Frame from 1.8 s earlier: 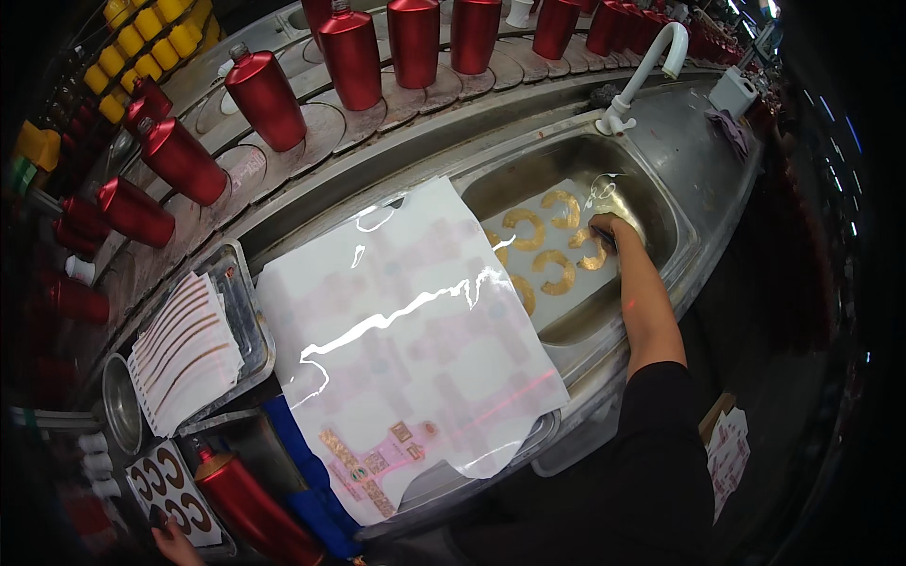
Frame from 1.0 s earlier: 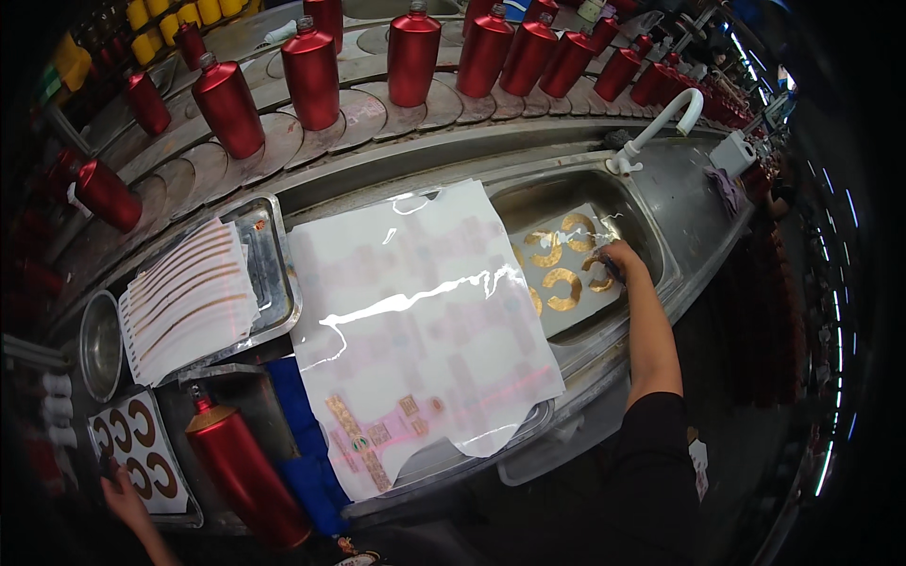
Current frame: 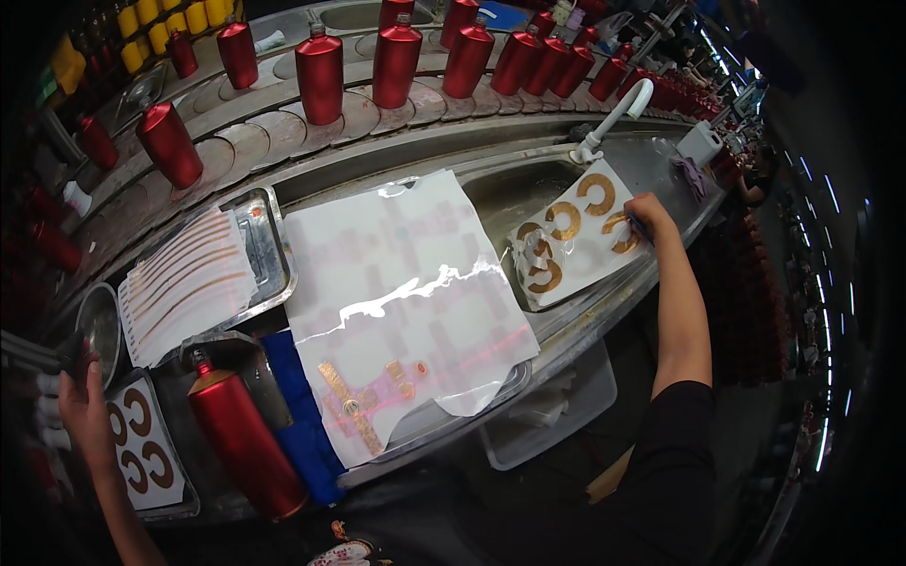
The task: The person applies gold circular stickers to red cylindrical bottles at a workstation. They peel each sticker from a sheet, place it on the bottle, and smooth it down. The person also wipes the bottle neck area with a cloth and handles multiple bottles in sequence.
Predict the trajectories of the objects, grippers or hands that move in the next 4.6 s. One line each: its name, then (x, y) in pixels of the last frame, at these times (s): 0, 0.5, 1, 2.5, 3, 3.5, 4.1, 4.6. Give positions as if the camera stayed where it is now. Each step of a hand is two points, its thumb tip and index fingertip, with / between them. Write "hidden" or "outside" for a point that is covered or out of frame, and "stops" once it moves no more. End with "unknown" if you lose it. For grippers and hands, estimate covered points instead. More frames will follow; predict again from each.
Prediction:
white sheet of gold C-shaped stickers: (575, 236) (613, 201) (558, 134) (128, 445) (129, 454) stops
single gold C-shaped sticker: (535, 253) hidden hidden hidden (529, 239) (529, 239) (523, 214) hidden
blue squeegee card: (640, 229) (691, 205) (714, 137) (168, 461) (307, 437) (567, 256) (538, 227) (547, 234)
left hand: (87, 367)/(79, 344) (125, 331)/(120, 298) (377, 293)/(379, 282) (103, 467)/(99, 465) (99, 460)/(87, 453) (87, 453)/(83, 445) (89, 470)/(85, 464) (88, 467)/(83, 460)
right hand: (625, 209)/(626, 210) (674, 177)/(676, 179) (674, 90)/(681, 96) (144, 446)/(147, 441) (244, 379)/(229, 355) (565, 232)/(568, 229) (524, 195)/(544, 207) (536, 208)/(546, 212)

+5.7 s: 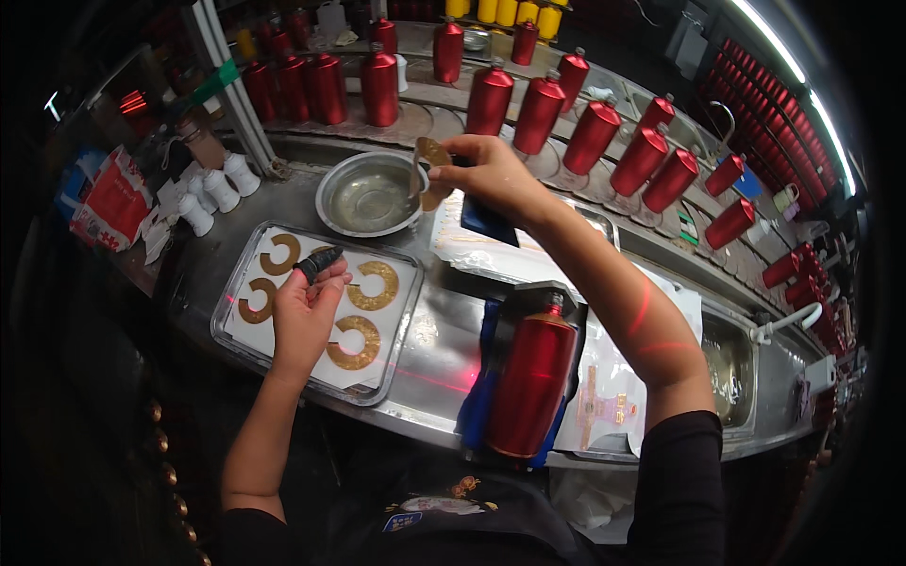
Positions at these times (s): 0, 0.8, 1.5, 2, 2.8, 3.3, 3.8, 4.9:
single gold C-shaped sticker: (432, 170) (389, 191) stops
blue squeegee card: (487, 218) (479, 173) (649, 450) (650, 419) (666, 400) (703, 383) (707, 415) (714, 338)
clear label decal with gold lettering: (604, 408) (604, 408) (604, 408) (612, 393) (646, 337) (681, 338) (703, 389) (639, 294)
left hand: (335, 278)/(336, 260) (333, 300)/(335, 273) (506, 462)/(527, 363) (504, 452)/(520, 360) unknown
right hand: (434, 177)/(431, 164) (425, 147)/(441, 141) (639, 414)/(652, 399) (634, 383)/(663, 368) (656, 367)/(684, 361) (699, 352)/(701, 357) (701, 396)/(705, 397) (686, 270)/(678, 282)

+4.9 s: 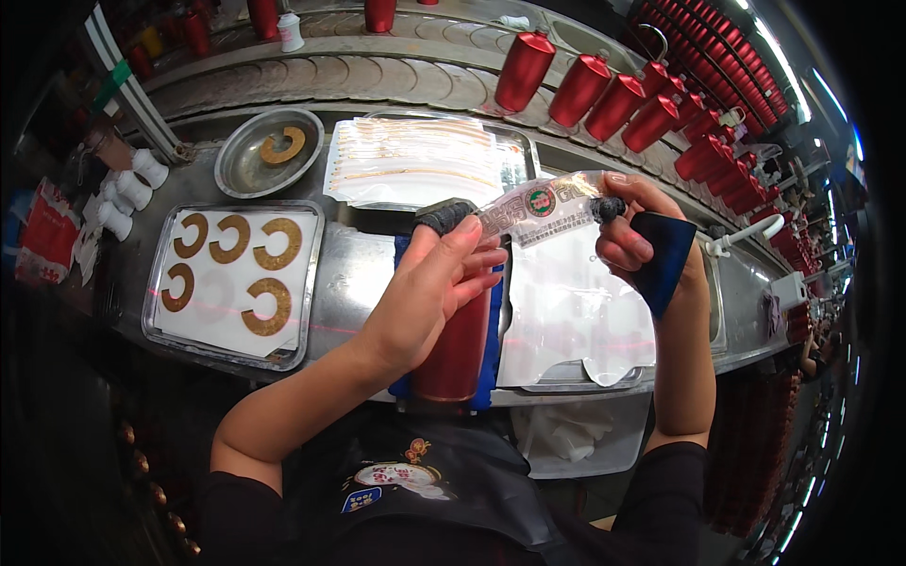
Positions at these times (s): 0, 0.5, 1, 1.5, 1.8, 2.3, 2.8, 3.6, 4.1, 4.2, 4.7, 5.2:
blue squeegee card: (661, 256) (601, 244) (533, 406) (530, 420) (535, 419) (530, 411) (493, 352) hidden hidden hidden hidden hidden
clear label decal with gold lettering: (541, 207) (479, 191) (446, 299) (447, 308) (447, 311) (447, 314) stops
red bottle with gold shoulder: (453, 342) (453, 342) (453, 342) (453, 342) (453, 342) (453, 342) (452, 311) stops
left hand: (460, 221)/(469, 229) (413, 183)/(407, 171) (387, 321)/(382, 298) (392, 349)/(386, 324) (392, 354)/(385, 330) (392, 352)/(387, 330) (449, 375)/(451, 294) (443, 382)/(452, 302) (444, 381)/(455, 306) (443, 376)/(455, 304) (440, 374)/(444, 293) (443, 380)/(450, 300)
right hand: (615, 178)/(606, 192) (565, 168)/(553, 177) (501, 342)/(502, 350) (502, 360)/(502, 369) (504, 361)/(505, 370) (497, 358)/(501, 364) (457, 372)/(458, 303) (466, 367)/(463, 305) (470, 368)/(461, 309) (470, 364)/(462, 304) (471, 377)/(473, 295) (466, 386)/(466, 301)

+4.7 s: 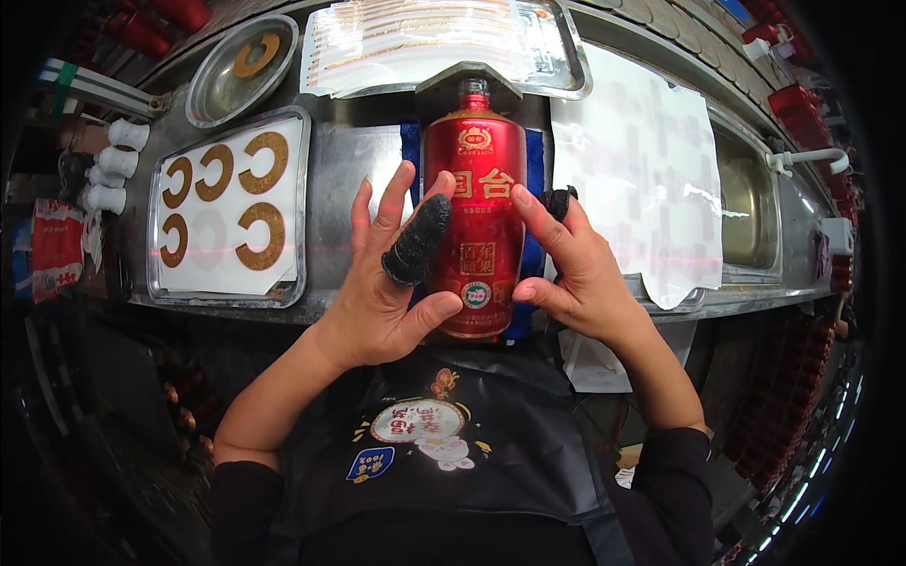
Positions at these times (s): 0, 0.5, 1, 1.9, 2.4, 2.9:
left hand: (465, 303)/(461, 194) (470, 311)/(471, 203) (474, 299)/(474, 192) (459, 289)/(446, 180) (453, 294)/(442, 186) (467, 297)/(469, 191)
right hand: (507, 306)/(505, 193) (500, 318)/(496, 202) (517, 286)/(523, 185) (499, 312)/(501, 202) (510, 303)/(516, 185) (492, 283)/(491, 171)

